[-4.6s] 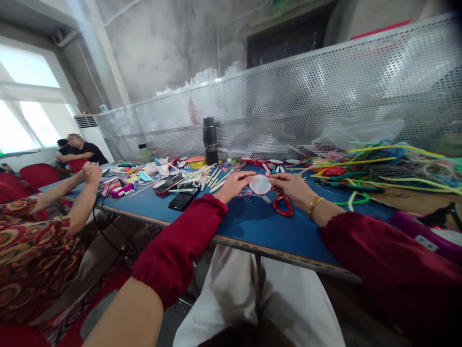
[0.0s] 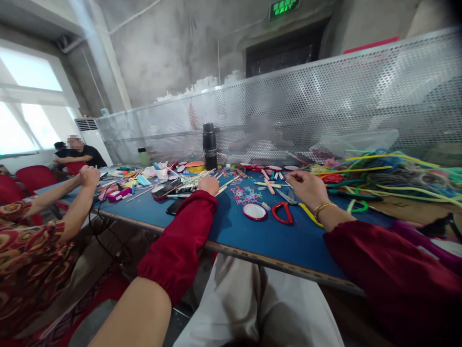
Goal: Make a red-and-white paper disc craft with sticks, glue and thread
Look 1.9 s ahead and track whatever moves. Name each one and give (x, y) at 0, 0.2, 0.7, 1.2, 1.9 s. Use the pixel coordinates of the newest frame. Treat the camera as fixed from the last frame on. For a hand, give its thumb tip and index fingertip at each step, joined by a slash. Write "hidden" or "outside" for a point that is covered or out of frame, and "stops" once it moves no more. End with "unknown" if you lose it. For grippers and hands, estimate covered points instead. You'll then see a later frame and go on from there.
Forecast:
pale wooden craft stick: hidden (221, 168) (241, 171) stops
pink and cream craft sticks: (269, 184) (269, 184) (263, 184) (264, 185) (291, 159)
right hand: (286, 176)/(284, 179) (276, 182)/(275, 180) (267, 186)/(275, 189) (272, 186)/(273, 189) (300, 162)/(294, 159)

